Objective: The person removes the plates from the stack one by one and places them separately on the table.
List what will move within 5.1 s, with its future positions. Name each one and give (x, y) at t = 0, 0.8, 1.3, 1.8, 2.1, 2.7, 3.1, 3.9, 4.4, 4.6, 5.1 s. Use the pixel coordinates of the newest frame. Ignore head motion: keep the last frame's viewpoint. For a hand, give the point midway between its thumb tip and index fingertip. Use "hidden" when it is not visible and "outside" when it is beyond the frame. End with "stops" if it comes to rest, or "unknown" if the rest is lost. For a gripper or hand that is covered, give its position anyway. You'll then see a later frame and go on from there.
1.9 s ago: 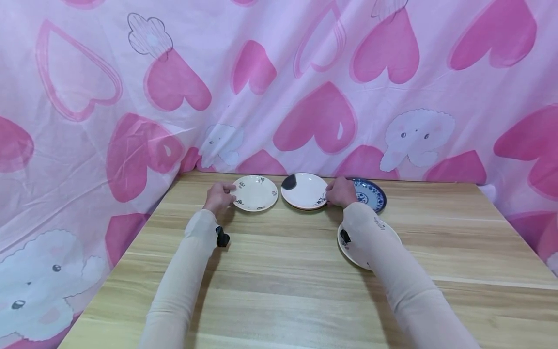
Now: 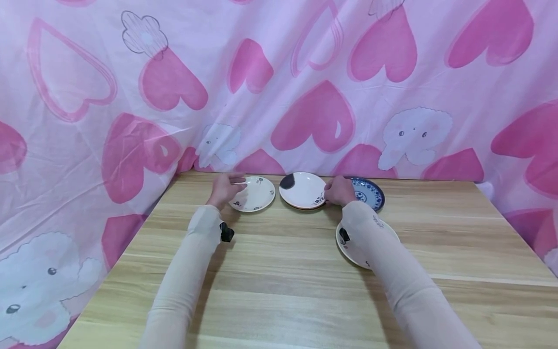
white plate with black patch: (303, 190) (303, 190) (303, 190) (303, 190) (304, 190) (300, 190) (300, 190) (297, 192) (296, 192) (296, 193) (294, 197)
left hand: (244, 180) (271, 183) (276, 186) (279, 189) (281, 190) (284, 189) (284, 191) (280, 192) (278, 193) (276, 194) (275, 196)

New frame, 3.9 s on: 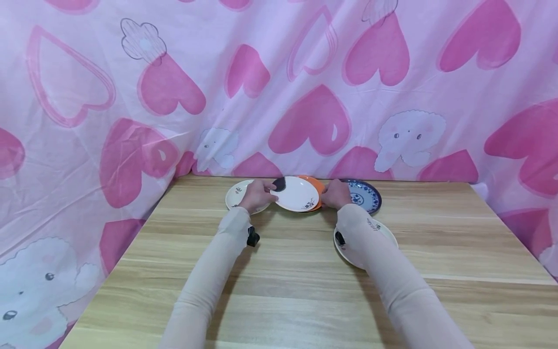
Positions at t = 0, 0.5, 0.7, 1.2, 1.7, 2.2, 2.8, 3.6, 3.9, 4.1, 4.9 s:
white plate with black patch: (295, 194) (294, 194) (293, 195) (292, 200) (293, 206) (294, 218) (295, 237) (297, 242) stops
left hand: (277, 194) (275, 195) (274, 196) (272, 199) (273, 202) (276, 210) (280, 222) (283, 227) stops

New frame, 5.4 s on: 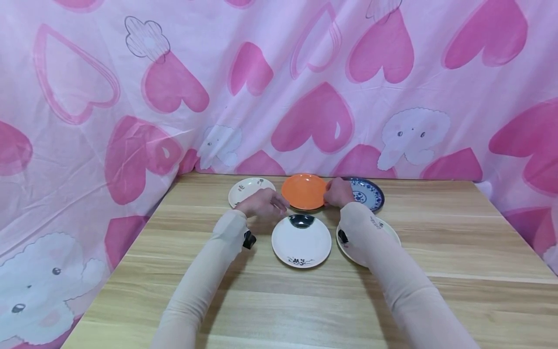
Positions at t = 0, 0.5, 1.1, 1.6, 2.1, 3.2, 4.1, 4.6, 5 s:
orange plate: (305, 191) (305, 191) (305, 191) (305, 191) (302, 192) (301, 193) (298, 195) (295, 195) (292, 195)
left hand: (286, 212) (284, 194) (284, 193) (284, 193) (285, 194) (285, 196) (281, 197) (278, 197) (274, 199)

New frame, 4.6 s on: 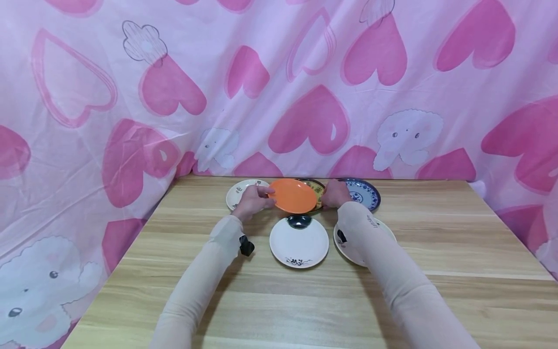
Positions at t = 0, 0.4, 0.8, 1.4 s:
orange plate: (292, 196) (289, 196) (286, 197) (279, 199)
left hand: (275, 198) (271, 200) (267, 201) (259, 203)

